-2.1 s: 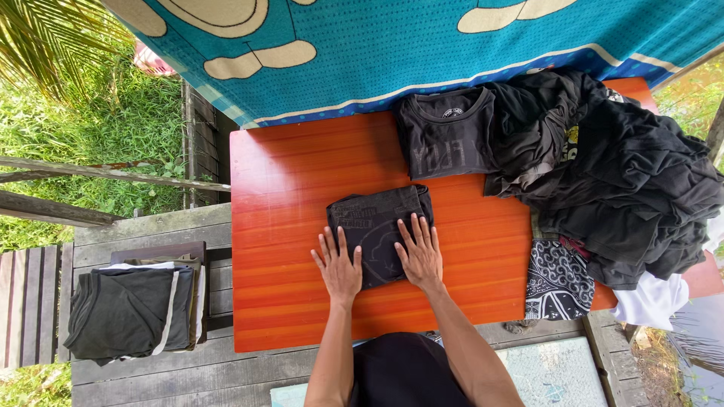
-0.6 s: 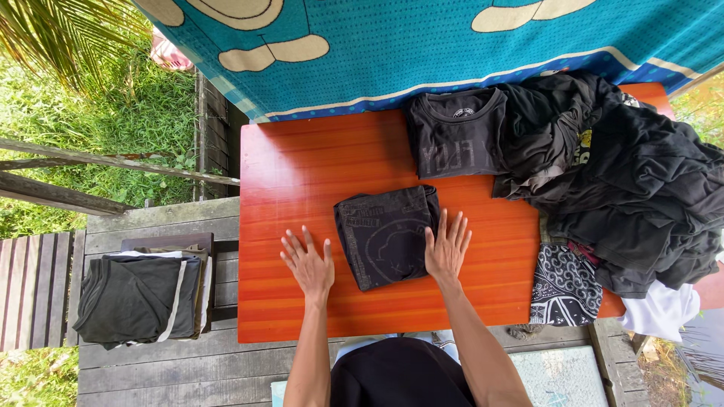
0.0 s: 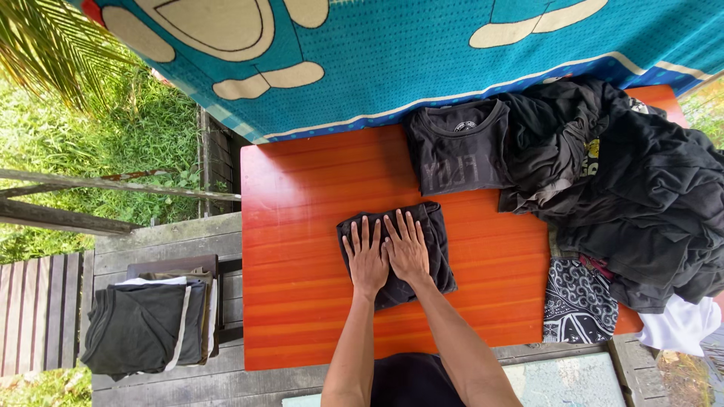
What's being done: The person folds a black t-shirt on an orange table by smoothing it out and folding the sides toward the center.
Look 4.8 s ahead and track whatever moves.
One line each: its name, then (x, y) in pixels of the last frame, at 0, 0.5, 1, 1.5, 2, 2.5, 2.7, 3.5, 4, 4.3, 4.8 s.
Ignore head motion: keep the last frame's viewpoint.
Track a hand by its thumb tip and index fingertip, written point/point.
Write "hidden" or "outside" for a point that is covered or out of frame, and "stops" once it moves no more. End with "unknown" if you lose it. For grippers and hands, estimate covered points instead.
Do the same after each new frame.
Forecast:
black Nirvana t-shirt: (396, 253) (396, 253) (396, 253) (396, 253) (396, 253) (393, 264) (395, 258) (369, 250) stops
left hand: (384, 245)/(377, 221) (356, 244)/(335, 224) (381, 239)/(365, 216) (378, 254)/(359, 230) (367, 263)/(342, 246) (369, 273)/(355, 267) (375, 257)/(367, 246) (387, 272)/(387, 262) (357, 263)/(347, 240) (352, 261)/(340, 240) (343, 269)/(311, 257)
right hand: (386, 238)/(388, 217) (414, 244)/(421, 221) (382, 236)/(387, 212) (400, 254)/(404, 229) (425, 258)/(432, 234) (394, 277)/(396, 252) (391, 261)/(392, 243) (410, 246)/(427, 233) (359, 263)/(358, 240) (373, 262)/(374, 236) (405, 254)/(427, 231)

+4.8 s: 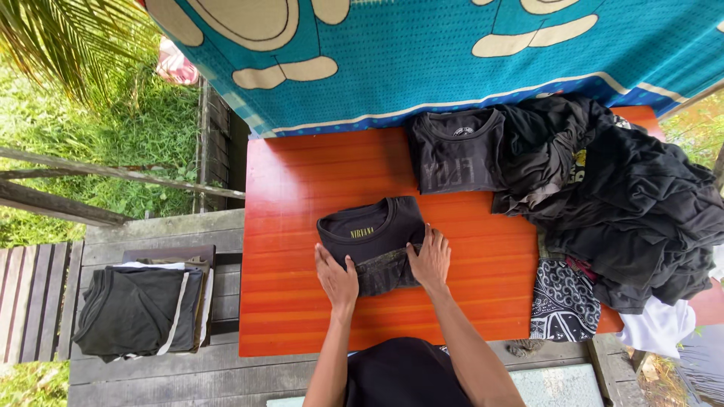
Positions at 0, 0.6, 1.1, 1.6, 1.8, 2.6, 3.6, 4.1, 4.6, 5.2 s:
black Nirvana t-shirt: (373, 245) (405, 255) (469, 145) (459, 134) (470, 150) stops
black t-shirt with pink print: (636, 172) (636, 172) (636, 172) (636, 172) (636, 172) (636, 172) (636, 172) (630, 195) (639, 173) (697, 133)
left hand: (348, 254)/(318, 242) (390, 257)/(378, 239) (449, 152)/(425, 127) (424, 151)/(404, 127) (455, 155)/(452, 136) (452, 205)/(438, 180) (592, 224)/(608, 197) (600, 194)/(583, 174) (625, 149)/(615, 151) outside
right hand: (408, 244)/(429, 224) (428, 247)/(433, 233) (495, 145)/(504, 127) (478, 150)/(493, 130) (458, 154)/(463, 134) (493, 207)/(504, 187) (646, 240)/(665, 225) (619, 218)/(629, 219) (621, 206)/(640, 194) (648, 172)/outside

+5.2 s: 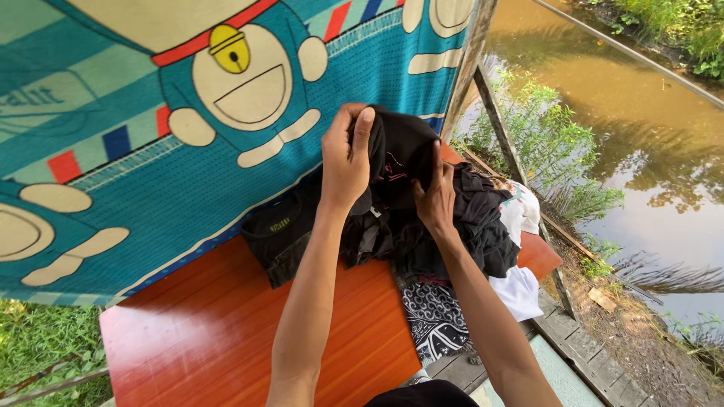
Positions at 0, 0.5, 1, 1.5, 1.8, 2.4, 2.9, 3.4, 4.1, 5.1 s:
black t-shirt with pink print: (394, 158) (282, 141) (237, 296) (225, 343) (236, 340) (242, 335) (257, 317) (232, 340) (246, 333) (244, 344)
left hand: (367, 112)/(374, 122) (36, 135)/(72, 132) (133, 271)/(84, 269) (253, 288)/(254, 285) (242, 275)/(253, 278) (259, 279)/(255, 278) (227, 301)/(230, 295) (226, 285)/(241, 282) (266, 309)/(262, 304) (264, 298)/(269, 292)
right hand: (416, 182)/(439, 143) (475, 54)/(478, 35) (258, 215)/(262, 204) (217, 277)/(213, 249) (260, 262)/(267, 267) (266, 256)/(265, 260) (309, 243)/(301, 239) (271, 300)/(268, 293) (281, 307)/(279, 270) (280, 275)/(276, 288)

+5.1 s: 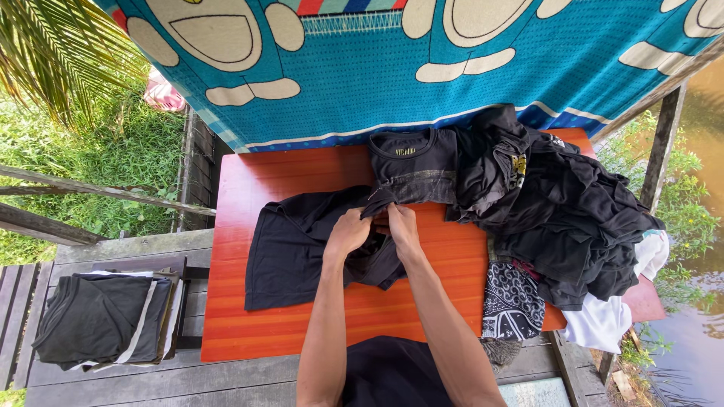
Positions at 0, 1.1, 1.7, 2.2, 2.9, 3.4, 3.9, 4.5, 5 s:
black t-shirt with pink print: (322, 240) (351, 259) (359, 246) (365, 237) (376, 256) (369, 244) (368, 244) (377, 218) (385, 193)
left hand: (369, 211)/(369, 210) (372, 225)/(370, 215) (349, 200)/(358, 201) (341, 213)/(333, 198) (425, 243)/(425, 225) (430, 242)/(426, 223) (335, 209)/(325, 202) (351, 212)/(329, 214) (330, 221)/(312, 219)
right hand: (389, 200)/(376, 210) (386, 207)/(380, 208) (375, 230)/(386, 226) (380, 225)/(385, 219) (429, 237)/(423, 225) (390, 232)/(379, 226) (381, 214)/(374, 208) (382, 186)/(385, 169) (461, 184)/(468, 175)

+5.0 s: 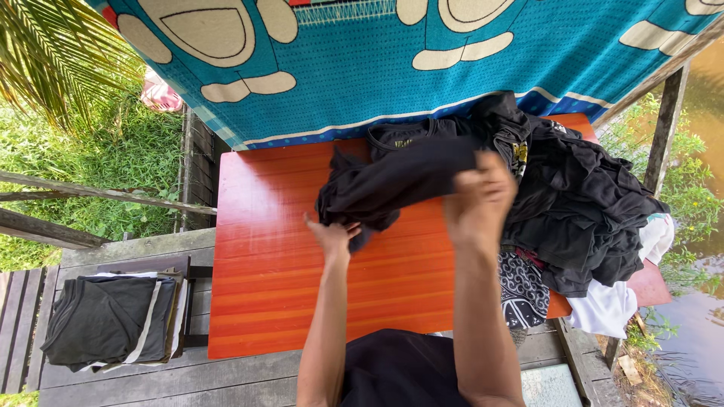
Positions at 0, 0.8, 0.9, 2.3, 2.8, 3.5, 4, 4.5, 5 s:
black t-shirt with pink print: (385, 187) (344, 233) (339, 196) (409, 225) (379, 211) (346, 216) (338, 228) (378, 213) (379, 197)
left hand: (330, 216)/(312, 215) (329, 196)/(325, 197) (352, 203)/(346, 194) (454, 264)/(454, 251) (393, 216)/(388, 207) (354, 209)/(326, 193) (320, 189)/(326, 216) (396, 250)/(383, 251) (376, 213)/(372, 189)
right hand: (462, 174)/(468, 165) (348, 233)/(332, 227) (339, 231)/(324, 222) (404, 206)/(394, 195) (375, 207)/(366, 198) (355, 235)/(358, 239) (354, 218)/(339, 215) (370, 201)/(364, 189) (367, 174)/(345, 167)

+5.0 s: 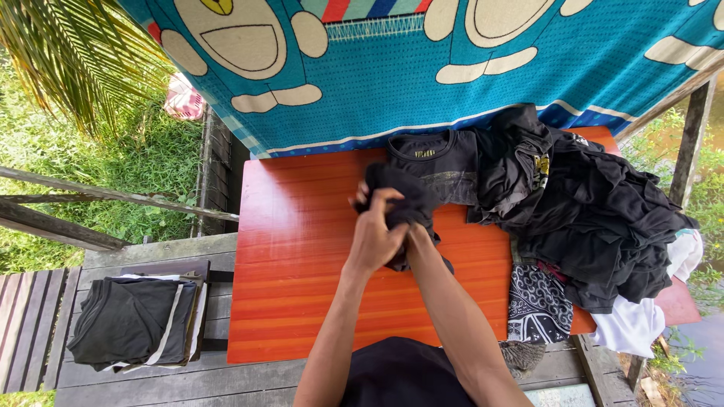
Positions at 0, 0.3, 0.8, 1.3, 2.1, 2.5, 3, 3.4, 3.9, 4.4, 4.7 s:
black t-shirt with pink print: (402, 203) (376, 225) (388, 201) (402, 212) (432, 188) (440, 206) (413, 205) (427, 208) (436, 195) (453, 197) (412, 204)
left hand: (399, 219)/(395, 195) (329, 190)/(322, 177) (336, 179)/(322, 179) (412, 187)/(410, 149) (390, 185)/(383, 179) (405, 166)/(415, 147) (447, 167)/(420, 133) (465, 179)/(461, 167) (512, 217)/(495, 193) (495, 193)/(480, 165) (375, 160)/(365, 144)
right hand: (389, 180)/(367, 173) (377, 208)/(372, 209) (503, 144)/(503, 149) (417, 190)/(420, 157) (468, 132)/(461, 144) (462, 152)/(459, 140) (423, 193)/(412, 182) (430, 178)/(425, 175) (440, 172)/(425, 163) (445, 175)/(420, 159) (451, 180)/(438, 168)

